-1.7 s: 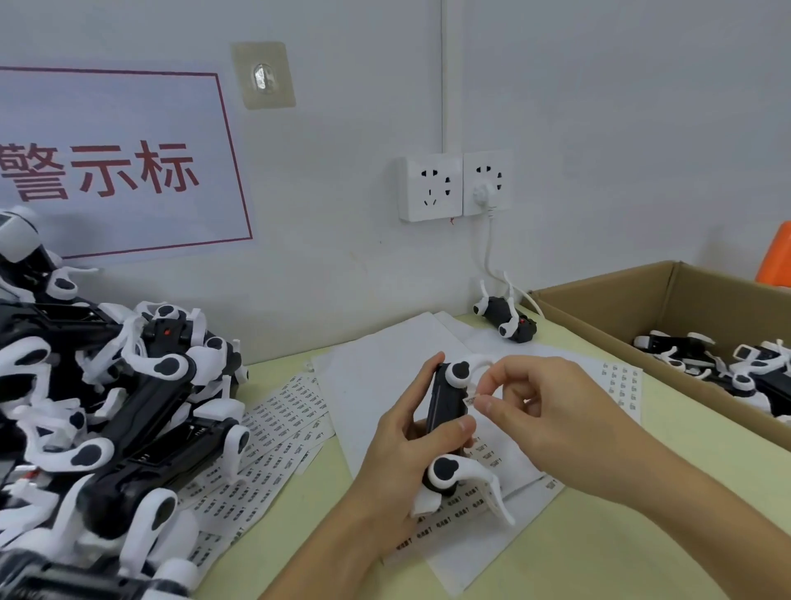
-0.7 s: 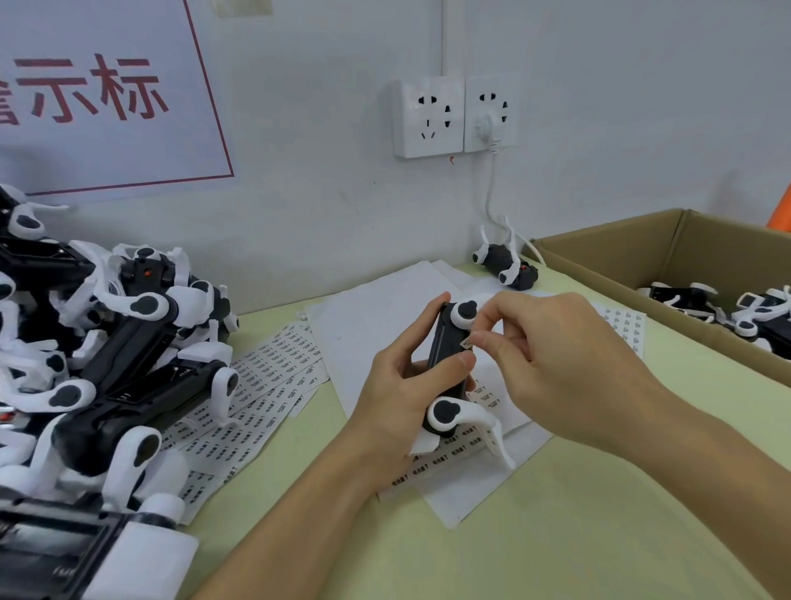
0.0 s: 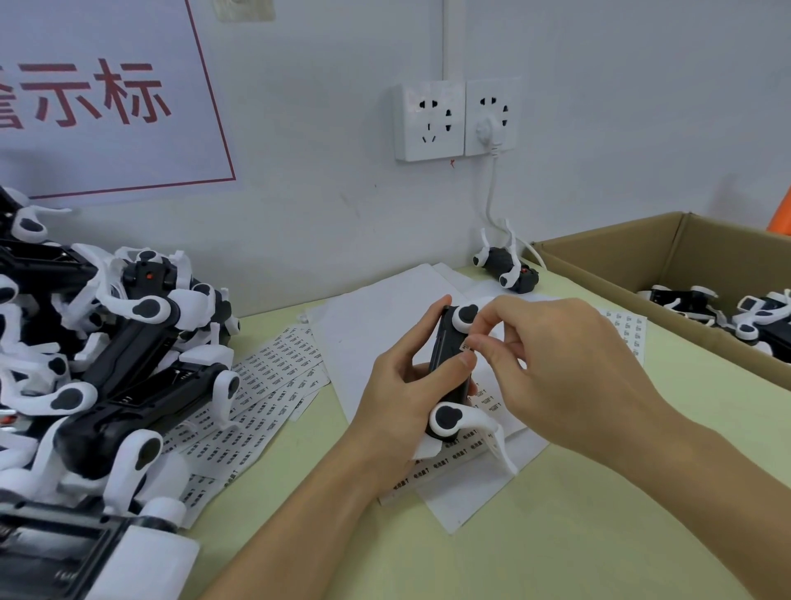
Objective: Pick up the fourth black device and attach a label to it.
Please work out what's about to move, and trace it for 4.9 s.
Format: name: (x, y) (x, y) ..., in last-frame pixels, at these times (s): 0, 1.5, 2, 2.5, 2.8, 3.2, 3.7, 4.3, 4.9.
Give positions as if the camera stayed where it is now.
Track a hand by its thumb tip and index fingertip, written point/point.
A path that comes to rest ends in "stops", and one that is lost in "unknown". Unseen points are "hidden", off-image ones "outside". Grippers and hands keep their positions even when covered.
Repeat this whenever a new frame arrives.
small white label sticker: (466, 346) hidden hidden hidden hidden hidden (455, 341) (445, 338) (450, 337)
left hand: (476, 359)/(461, 294) (473, 352)/(466, 295) (467, 356)/(473, 308) (465, 360)/(473, 314) (465, 358)/(474, 311) (465, 361)/(472, 313) (460, 357)/(464, 304) (459, 357)/(463, 304) (445, 349)/(448, 295)
right hand: (467, 336)/(469, 342) (475, 340)/(482, 340) (471, 344)/(476, 349) (471, 347)/(475, 350) (470, 346)/(472, 348) (459, 343)/(466, 330) (494, 348)/(456, 340) (496, 346)/(454, 342) (460, 343)/(449, 340)

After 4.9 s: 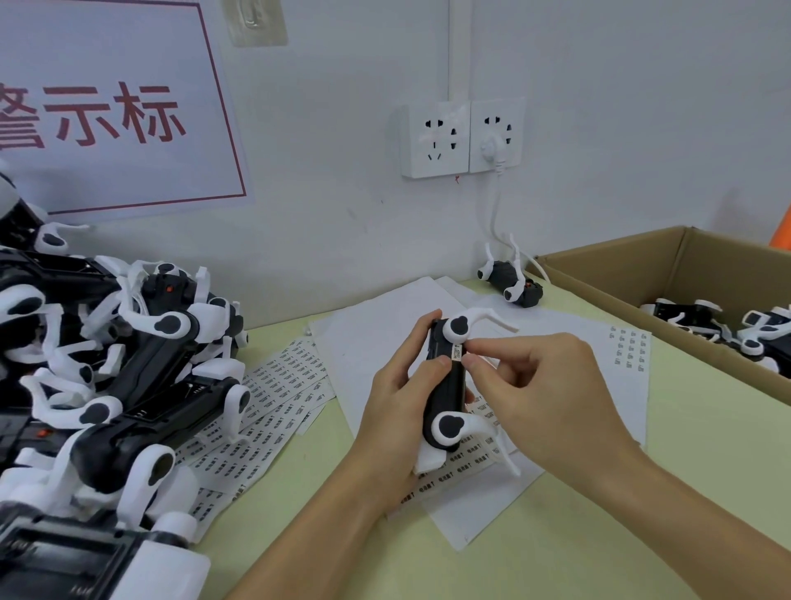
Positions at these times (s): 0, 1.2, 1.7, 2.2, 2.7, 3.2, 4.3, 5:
black robot dog toy with white legs: (446, 380) (448, 379) (450, 380) (450, 379) (456, 382) (459, 386) (452, 383) (461, 385)
left hand: (452, 364)/(454, 310) (453, 363)/(453, 313) (456, 361)/(452, 312) (457, 362)/(453, 311) (465, 363)/(459, 309) (466, 368)/(474, 311) (459, 365)/(458, 308) (463, 368)/(473, 315)
right hand: (466, 359)/(455, 356) (470, 359)/(456, 361) (468, 348)/(461, 347) (466, 358)/(456, 381) (469, 350)/(468, 357) (477, 352)/(475, 370) (468, 353)/(455, 356) (474, 348)/(472, 372)

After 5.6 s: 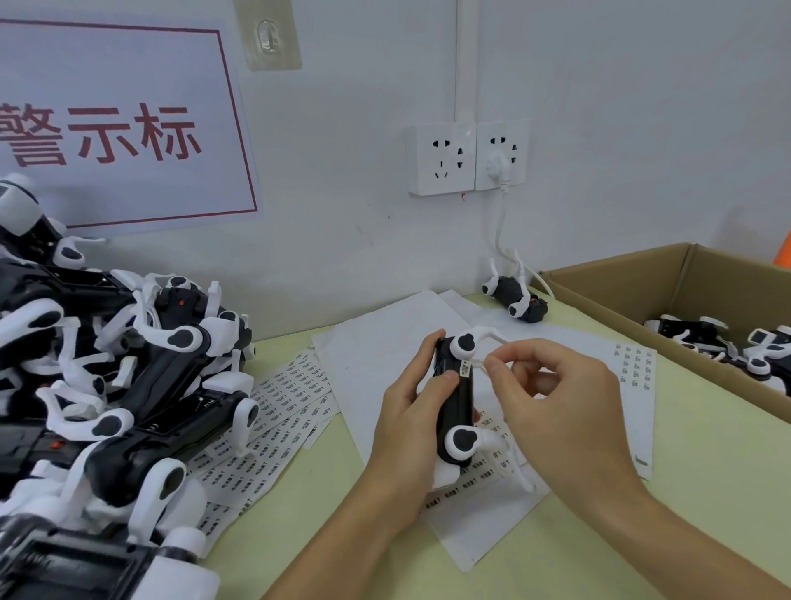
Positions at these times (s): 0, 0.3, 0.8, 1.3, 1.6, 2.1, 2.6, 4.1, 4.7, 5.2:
left hand: (457, 378)/(460, 331) (461, 379)/(460, 328) (451, 375)/(460, 331) (468, 391)/(464, 329) (474, 394)/(468, 330) (481, 384)/(468, 330) stops
right hand: (486, 360)/(489, 378) (470, 370)/(470, 382) (469, 378)/(473, 388) (474, 367)/(473, 387) (472, 366)/(472, 385) (469, 368)/(470, 388) (471, 367)/(472, 387) (473, 369)/(469, 393) (469, 368)/(466, 390) (469, 366)/(465, 384)

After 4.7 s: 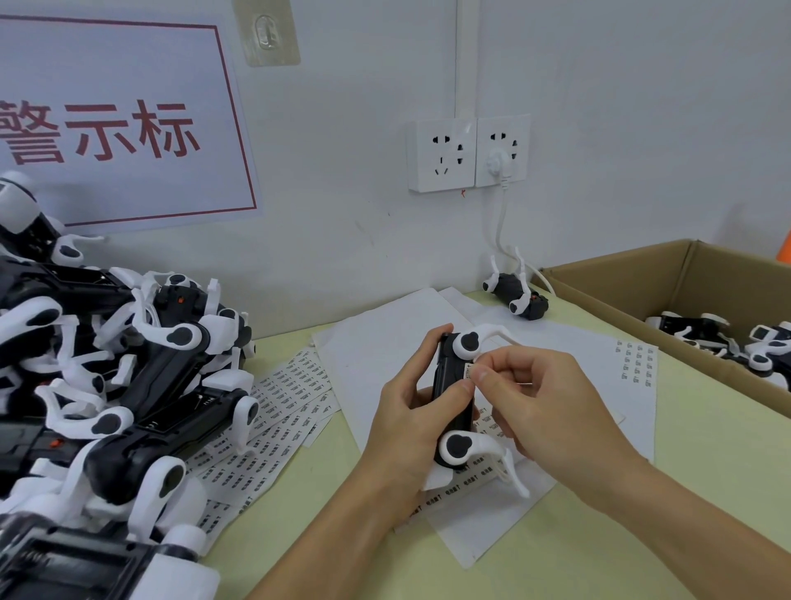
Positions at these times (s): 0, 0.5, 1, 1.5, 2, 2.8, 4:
black robot dog toy with white legs: (455, 396) (454, 397) (455, 398) (457, 400) (453, 398) (450, 399) (467, 360)
small white label sticker: (468, 370) (467, 370) (466, 370) (468, 372) (464, 370) (461, 373) (490, 350)
left hand: (483, 385)/(466, 323) (483, 383)/(466, 324) (481, 389)/(469, 325) (481, 388)/(469, 325) (476, 390)/(465, 324) (469, 403)/(483, 334) (417, 352)/(424, 352)
right hand: (469, 364)/(467, 387) (469, 363)/(465, 381) (471, 364)/(471, 383) (473, 367)/(474, 383) (463, 368)/(477, 407) (464, 391)/(496, 405) (503, 335)/(512, 335)

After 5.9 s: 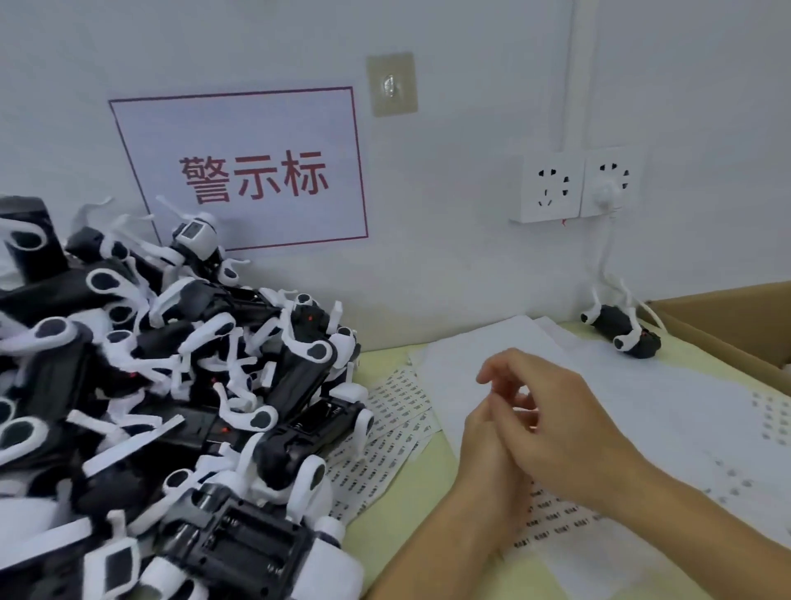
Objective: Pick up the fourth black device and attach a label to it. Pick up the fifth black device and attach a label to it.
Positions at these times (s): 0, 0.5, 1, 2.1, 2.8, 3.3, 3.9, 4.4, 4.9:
black robot dog toy with white legs: (293, 385) (288, 376) (442, 285) (529, 381) (523, 381) stops
white sheet of printed labels: (467, 396) (467, 396) (467, 396) (467, 396) (467, 396) (467, 396) (621, 446) (601, 445) (627, 448)
right hand: (488, 397)/(474, 387) (331, 357)/(302, 341) (473, 277)/(464, 287) (578, 420)/(603, 320) (546, 401)/(540, 369) (609, 415)/(584, 384) (615, 423)/(630, 456) (590, 507)/(576, 509) (595, 488)/(584, 485)

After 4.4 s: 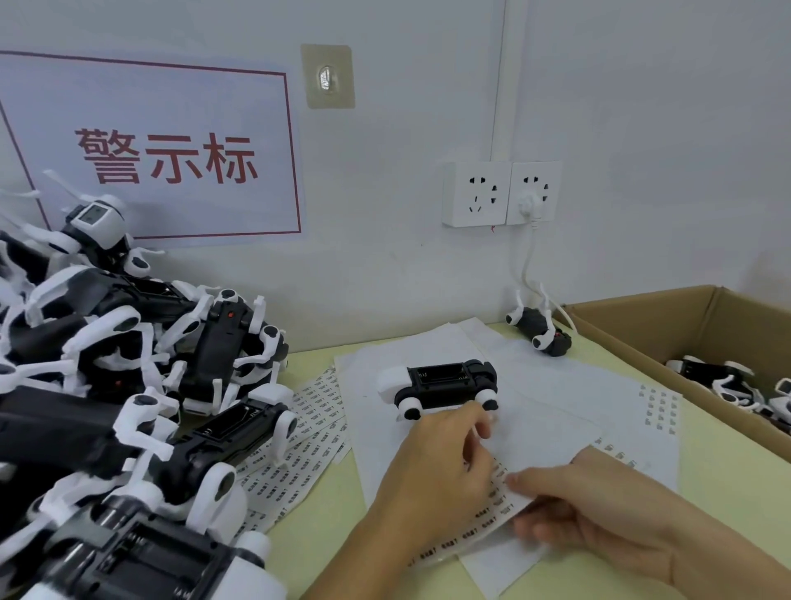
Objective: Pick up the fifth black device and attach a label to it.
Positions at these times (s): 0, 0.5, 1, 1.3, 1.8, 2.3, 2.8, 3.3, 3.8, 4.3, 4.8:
white sheet of printed labels: (502, 437) (518, 436) (524, 434) (519, 434) (517, 434) (516, 434) (517, 431) stops
left hand: (479, 440)/(489, 441) (488, 440)/(481, 450) (502, 455)/(508, 463) (508, 464)/(508, 465) (511, 465)/(502, 474) (504, 460)/(505, 473) (499, 450)/(508, 457) (506, 453)/(503, 469) (503, 451)/(502, 467) (492, 443)/(488, 460) (499, 460)/(515, 464)
right hand: (506, 497)/(493, 500) (510, 478)/(501, 476) (511, 479)/(511, 485) (511, 472)/(505, 478) (520, 463)/(550, 488) (518, 473)/(512, 500) (509, 466)/(503, 471) (515, 455)/(540, 466) (517, 449)/(541, 469) (535, 457)/(512, 471) (541, 452)/(521, 469)

